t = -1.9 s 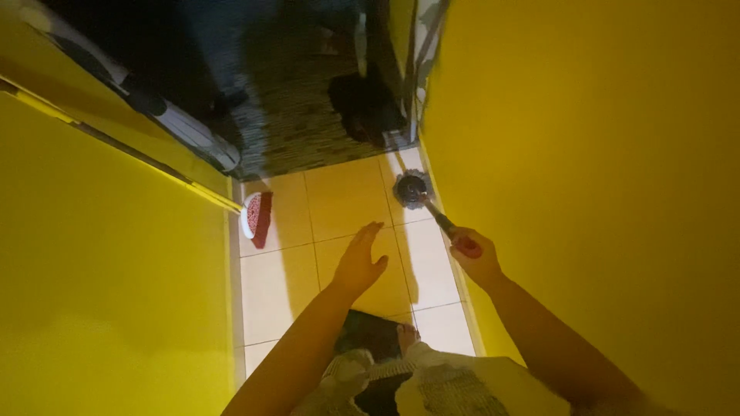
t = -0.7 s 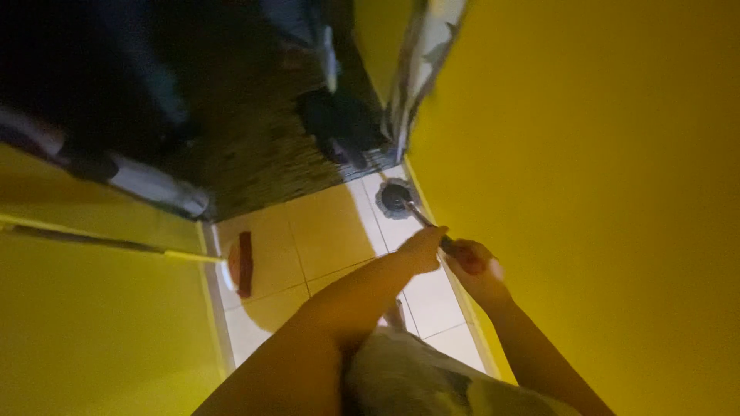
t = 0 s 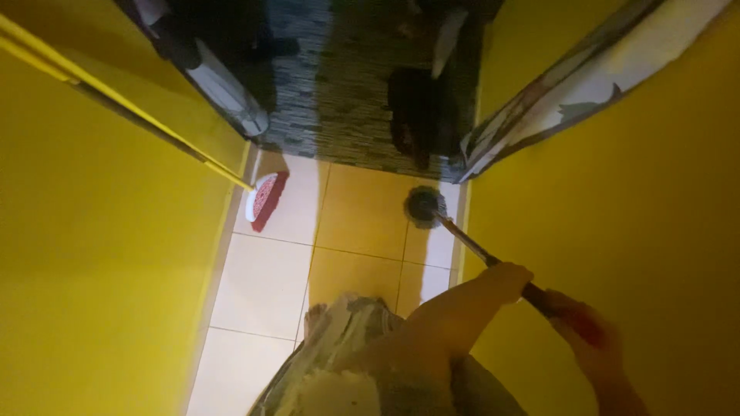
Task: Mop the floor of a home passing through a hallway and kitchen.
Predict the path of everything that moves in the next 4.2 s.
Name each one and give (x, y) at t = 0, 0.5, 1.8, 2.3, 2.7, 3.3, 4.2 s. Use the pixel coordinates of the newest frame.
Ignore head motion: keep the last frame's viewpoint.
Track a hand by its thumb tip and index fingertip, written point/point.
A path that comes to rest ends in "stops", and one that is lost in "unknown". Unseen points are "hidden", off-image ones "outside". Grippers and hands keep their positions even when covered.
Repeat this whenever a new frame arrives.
spin mop with round gray head and red-tipped handle: (472, 244) (395, 176) (409, 224) (414, 241) (397, 238) (488, 271) (328, 281)
left hand: (502, 294)/(508, 284) (432, 202)/(430, 202) (451, 250)/(450, 244) (444, 262)/(443, 254) (434, 262)/(425, 246) (526, 330)/(526, 299) (381, 293)/(381, 282)
right hand: (557, 320)/(554, 298) (449, 206)/(443, 191) (478, 264)/(477, 256) (474, 285)/(468, 273) (442, 280)/(443, 262) (543, 352)/(549, 328) (398, 323)/(389, 307)

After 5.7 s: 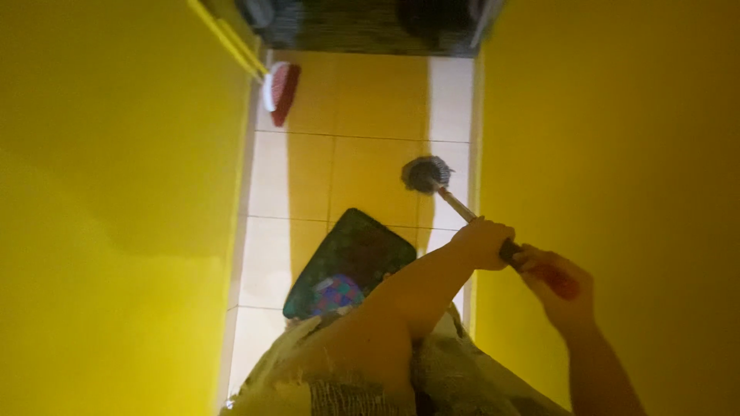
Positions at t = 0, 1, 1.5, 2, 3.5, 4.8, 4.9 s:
spin mop with round gray head and red-tipped handle: (465, 211) (378, 260) (523, 302) (375, 286) (388, 152) outside outside
left hand: (508, 259)/(504, 247) (446, 299)/(434, 268) (549, 360)/(556, 349) (423, 304)/(417, 293) (398, 165)/(398, 147) (376, 13)/(370, 8) (362, 7)/outside
right hand: (527, 274)/(526, 265) (447, 324)/(449, 316) (571, 403)/(578, 391) (431, 342)/(420, 313) (409, 153)/(409, 117) outside outside

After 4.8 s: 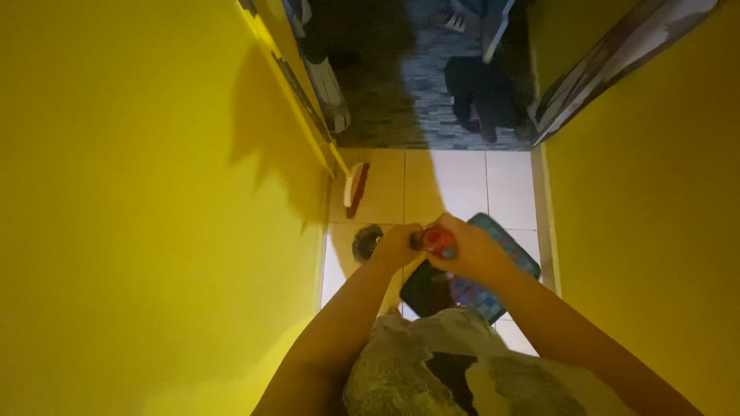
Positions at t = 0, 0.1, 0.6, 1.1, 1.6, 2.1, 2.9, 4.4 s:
spin mop with round gray head and red-tipped handle: (410, 240) (401, 232) (378, 213) (391, 216) (389, 244) (476, 322) (464, 234) (372, 248)
left hand: (428, 246)/(422, 238) (416, 242)/(414, 226) (390, 229)/(393, 211) (396, 230)/(401, 211) (409, 268)/(409, 264) (502, 364)/(500, 360) (486, 269)/(485, 266) (404, 267)/(404, 258)
right hand: (429, 256)/(437, 231) (414, 245)/(419, 219) (376, 219)/(386, 194) (382, 224)/(393, 199) (406, 287)/(407, 274) (513, 406)/(517, 379) (507, 298)/(507, 284) (428, 278)/(419, 264)

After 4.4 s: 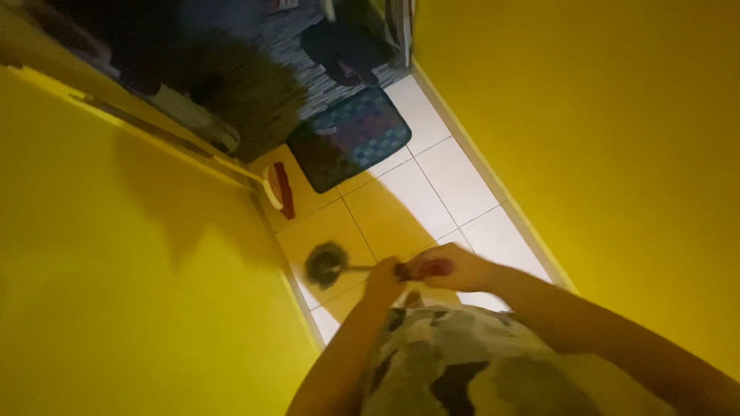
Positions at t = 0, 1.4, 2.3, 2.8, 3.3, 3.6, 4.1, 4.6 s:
spin mop with round gray head and red-tipped handle: (364, 269) (490, 267) (402, 276) (525, 274) (480, 271) (382, 275) (367, 290) (531, 325)
left hand: (403, 274)/(400, 265) (547, 293)/(531, 286) (442, 287)/(428, 268) (573, 340)/(558, 323) (529, 309)/(528, 298) (427, 291)/(426, 281) (408, 310)/(399, 302) (592, 371)/(574, 357)
right hand: (425, 284)/(412, 273) (575, 306)/(568, 298) (458, 313)/(454, 294) (592, 361)/(600, 359) (562, 333)/(557, 321) (449, 308)/(439, 296) (409, 333)/(404, 326) outside/(630, 407)

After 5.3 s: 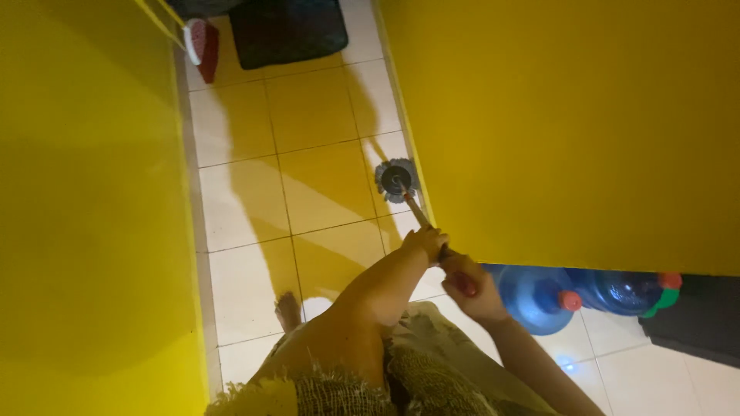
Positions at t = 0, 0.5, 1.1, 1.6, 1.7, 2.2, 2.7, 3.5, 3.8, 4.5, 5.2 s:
spin mop with round gray head and red-tipped handle: (420, 216) (330, 238) (256, 234) (423, 210) (445, 215) (418, 220) (266, 243) (334, 218) (454, 229) (424, 241) (251, 210)
left hand: (440, 264)/(443, 244) (390, 256)/(389, 244) (309, 244)/(301, 242) (454, 257)/(448, 244) (476, 262)/(471, 249) (459, 259)/(458, 243) (319, 258)/(306, 250) (386, 248)/(371, 230) (491, 271)/(481, 254) (470, 267)/(465, 255) (290, 218)/(285, 222)
right hand: (444, 287)/(445, 274) (416, 265)/(416, 258) (290, 275)/(287, 266) (450, 276)/(457, 267) (476, 275)/(484, 268) (490, 273)/(489, 267) (307, 274)/(299, 269) (369, 249)/(372, 240) (497, 266)/(504, 261) (506, 265)/(505, 263) (271, 238)/(268, 228)

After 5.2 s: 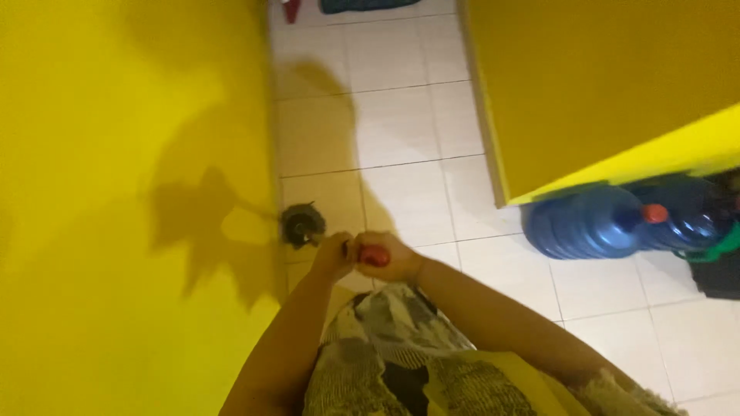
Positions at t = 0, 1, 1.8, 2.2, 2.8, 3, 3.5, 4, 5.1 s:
spin mop with round gray head and red-tipped handle: (325, 242) (552, 261) (372, 250) (343, 262) (386, 248) (374, 241) (315, 195) (288, 155) (278, 13)
left hand: (356, 244)/(352, 249) (571, 319)/(570, 299) (413, 262)/(409, 248) (390, 269)/(380, 258) (427, 271)/(422, 257) (410, 274)/(403, 252) (325, 226)/(312, 199) (235, 148)/(229, 126) (206, 49)/(192, 29)
right hand: (359, 268)/(354, 258) (613, 342)/(619, 336) (440, 275)/(435, 266) (394, 294)/(395, 284) (442, 287)/(429, 277) (416, 273)/(404, 267) (336, 222)/(325, 214) (295, 177)/(301, 178) (285, 39)/(291, 39)

